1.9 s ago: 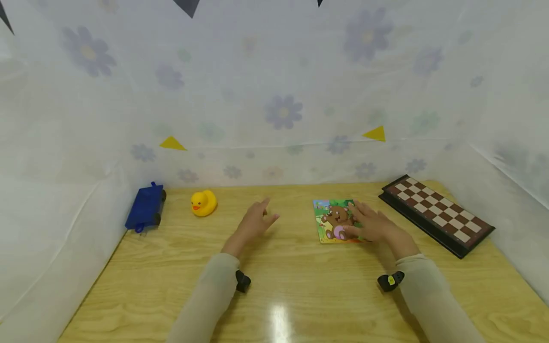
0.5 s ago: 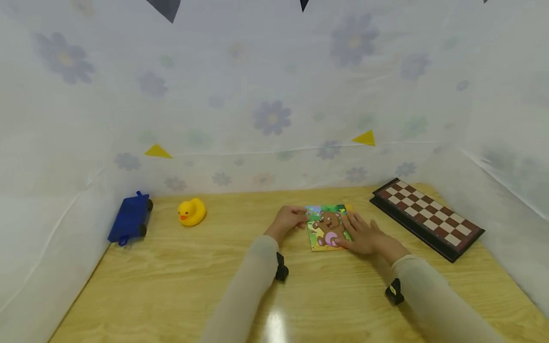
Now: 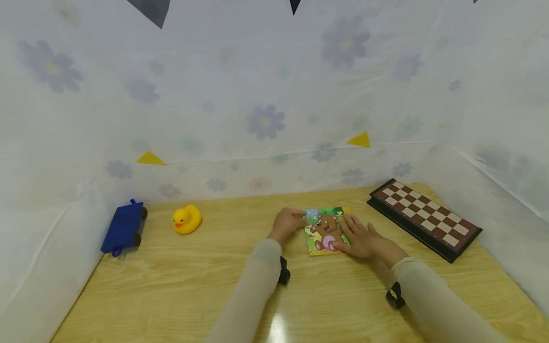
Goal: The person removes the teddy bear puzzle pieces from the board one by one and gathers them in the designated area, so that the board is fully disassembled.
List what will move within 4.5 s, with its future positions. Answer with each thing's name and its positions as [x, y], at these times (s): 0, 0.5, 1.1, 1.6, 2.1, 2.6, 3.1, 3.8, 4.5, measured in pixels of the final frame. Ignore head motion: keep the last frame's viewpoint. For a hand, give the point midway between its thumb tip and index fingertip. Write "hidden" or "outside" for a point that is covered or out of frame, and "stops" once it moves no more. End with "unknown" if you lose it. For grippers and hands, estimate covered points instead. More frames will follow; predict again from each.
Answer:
blue and green corner puzzle piece: [311, 215] [312, 216] [312, 215] [312, 215] [313, 215] [311, 215] [299, 215] [253, 218] [244, 219]
left hand: [311, 218] [312, 219] [311, 219] [312, 214] [312, 213] [311, 212] [295, 211] [250, 215] [241, 217]

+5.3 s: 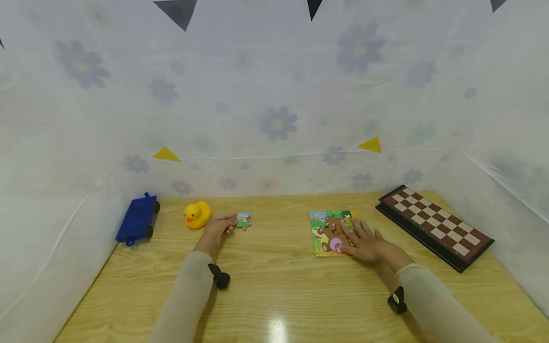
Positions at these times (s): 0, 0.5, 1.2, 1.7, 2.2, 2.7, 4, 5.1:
left hand: [240, 218] [239, 218] [238, 217] [256, 214] [309, 215] [319, 218] [324, 217] [328, 214]

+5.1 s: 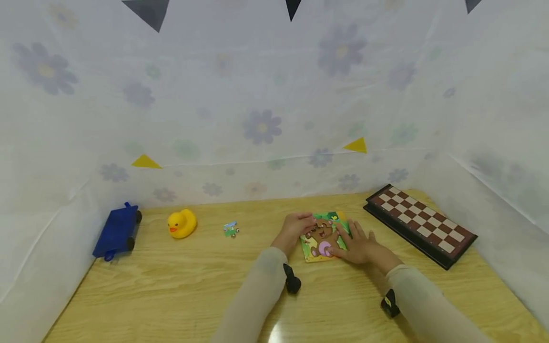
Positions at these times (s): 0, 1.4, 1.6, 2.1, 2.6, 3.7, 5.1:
green and brown bear-head puzzle piece: [321, 221] [322, 222] [319, 222] [290, 230] [265, 231] [249, 225] [248, 227]
left hand: [317, 216] [318, 219] [314, 219] [283, 226] [258, 228] [243, 220] [305, 219]

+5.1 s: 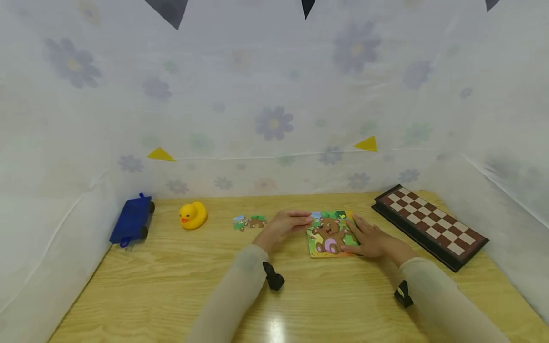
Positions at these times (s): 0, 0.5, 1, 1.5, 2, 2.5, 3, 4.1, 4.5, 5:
left hand: [313, 216] [333, 215] [338, 217] [337, 218] [337, 214] [336, 211] [337, 213] [343, 216] [342, 216] [338, 215]

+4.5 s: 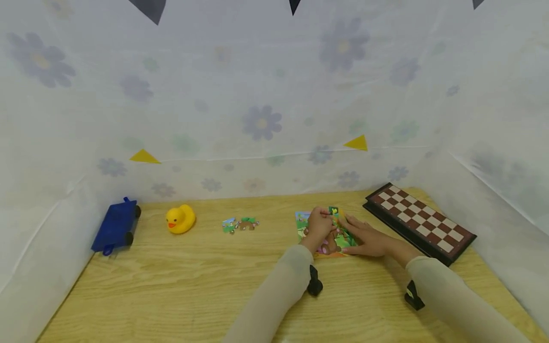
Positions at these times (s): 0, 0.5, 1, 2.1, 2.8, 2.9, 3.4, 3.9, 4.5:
dark green and yellow corner puzzle piece: [334, 212] [330, 212] [310, 210] [268, 218] [270, 220] [270, 220] hidden hidden [268, 220]
left hand: [334, 216] [330, 215] [308, 211] [266, 214] [267, 215] [267, 215] [280, 212] [296, 220] [305, 228]

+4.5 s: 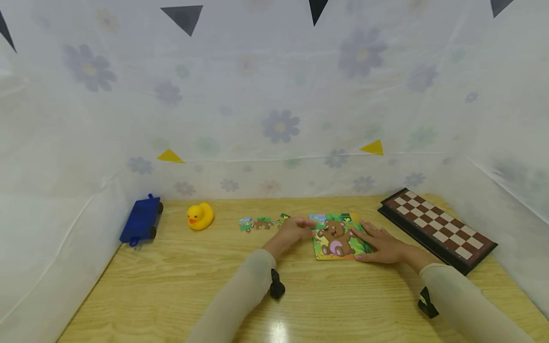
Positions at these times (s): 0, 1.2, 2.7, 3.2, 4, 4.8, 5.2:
brown and pale yellow bear-arm puzzle piece: [322, 233] [323, 233] [323, 233] [324, 234] [323, 235] [296, 244] [267, 245]
left hand: [319, 229] [324, 234] [324, 232] [322, 226] [318, 224] [291, 234] [262, 236]

